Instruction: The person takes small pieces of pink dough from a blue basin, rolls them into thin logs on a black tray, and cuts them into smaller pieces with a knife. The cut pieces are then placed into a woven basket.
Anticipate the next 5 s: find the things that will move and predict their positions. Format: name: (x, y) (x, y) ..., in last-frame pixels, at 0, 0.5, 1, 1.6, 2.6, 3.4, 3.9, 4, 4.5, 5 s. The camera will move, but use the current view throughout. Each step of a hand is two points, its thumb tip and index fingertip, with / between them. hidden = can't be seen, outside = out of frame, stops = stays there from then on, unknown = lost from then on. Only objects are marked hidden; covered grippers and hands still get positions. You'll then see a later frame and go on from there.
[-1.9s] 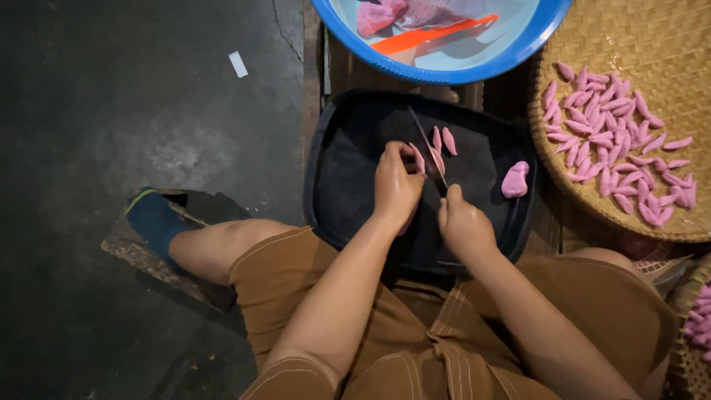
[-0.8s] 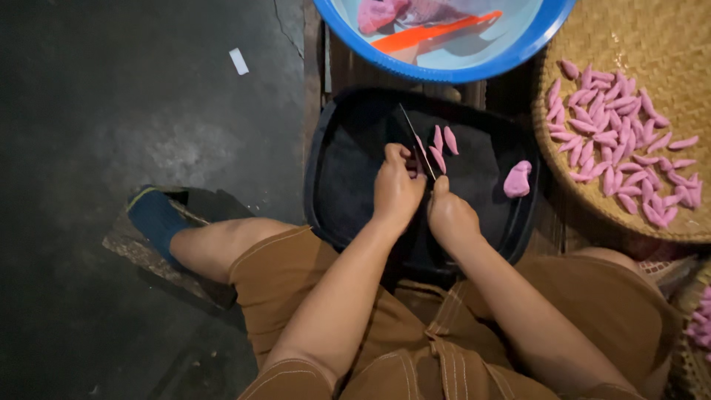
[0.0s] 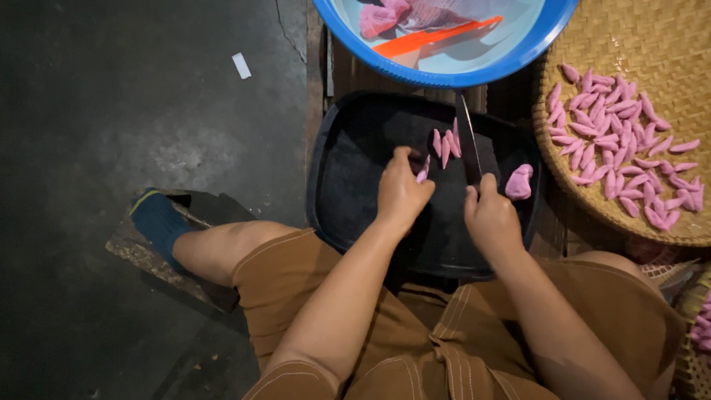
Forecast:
kitchen knife with pale green handle: (475, 173) (465, 177) (463, 183) (453, 189) (450, 192) (443, 189) (443, 189) (442, 189) (452, 179) (441, 185)
left hand: (425, 181)/(412, 152) (427, 163)/(426, 146) (432, 174)/(430, 155) (432, 147)/(434, 147) (418, 140)/(425, 146) (420, 166)/(412, 156) (419, 165)/(414, 161) (420, 166)/(414, 161) (425, 177)/(412, 152) (418, 170)/(403, 152)
right hand: (468, 188)/(482, 188) (457, 194)/(470, 194) (458, 197)/(468, 200) (454, 207)/(449, 202) (452, 209)/(445, 194) (443, 211)/(454, 208) (441, 211)/(452, 210) (441, 211)/(452, 210) (448, 196)/(460, 193) (440, 204)/(451, 202)

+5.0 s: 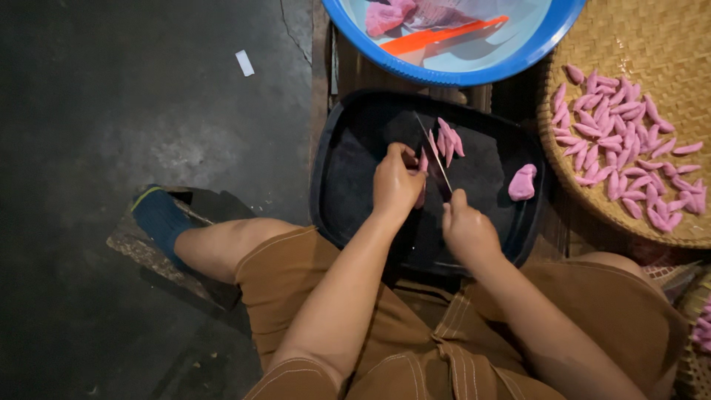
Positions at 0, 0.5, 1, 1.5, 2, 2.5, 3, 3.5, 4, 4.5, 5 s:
kitchen knife with pale green handle: (447, 187) (443, 187) (448, 179) (449, 181) (439, 187) (435, 181) (436, 186) (435, 189) (434, 185) (484, 174) (494, 172)
thin pink dough log: (423, 180) (423, 185) (422, 174) (420, 176) (421, 179) (417, 178) (418, 181) (418, 185) (418, 181) (409, 171) hidden
left hand: (424, 171)/(410, 153) (426, 171)/(411, 155) (423, 175)/(413, 160) (424, 162)/(408, 155) (420, 173)/(407, 159) (420, 174)/(408, 164) (402, 173)/(397, 160) (409, 175)/(400, 161) (425, 186)/(409, 167) (416, 176)/(407, 158) (428, 175)/(419, 151)
right hand: (445, 206)/(456, 204) (440, 209)/(452, 207) (444, 198)/(456, 196) (447, 201)/(460, 200) (441, 208)/(451, 207) (435, 199)/(444, 194) (437, 206)/(448, 203) (438, 207)/(449, 203) (432, 202)/(446, 196) (474, 190)/(488, 161) (476, 191)/(492, 161)

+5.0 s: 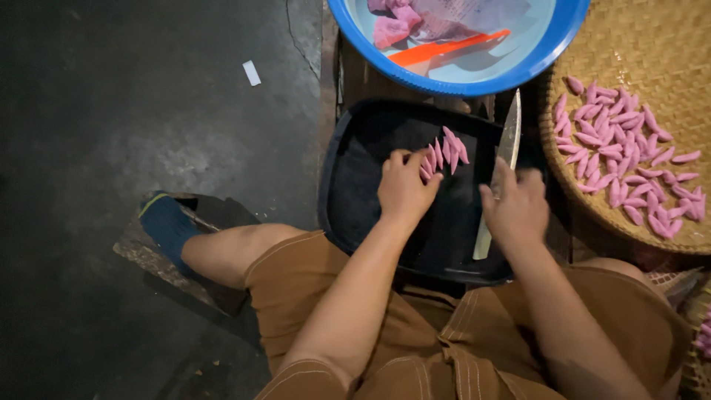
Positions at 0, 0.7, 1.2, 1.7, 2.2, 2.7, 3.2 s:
bunch of cut pink dough pieces: (453, 149) (459, 166) (462, 157) (446, 155) (459, 187) (618, 194) (607, 203)
small bunch of cut pink dough pieces: (429, 162) (432, 157) (431, 159) (430, 164) (442, 181) (537, 184) (587, 183)
left hand: (436, 178)/(427, 154) (434, 184)/(430, 153) (430, 170)/(429, 152) (429, 181)/(424, 153) (441, 170)/(444, 164) (531, 169)/(535, 172) (587, 191)/(581, 173)
right hand: (484, 193)/(500, 164) (452, 179)/(458, 155) (446, 156)/(461, 148) (433, 163)/(441, 141) (450, 172)/(447, 162) (597, 193)/(597, 173) (588, 204)/(585, 186)

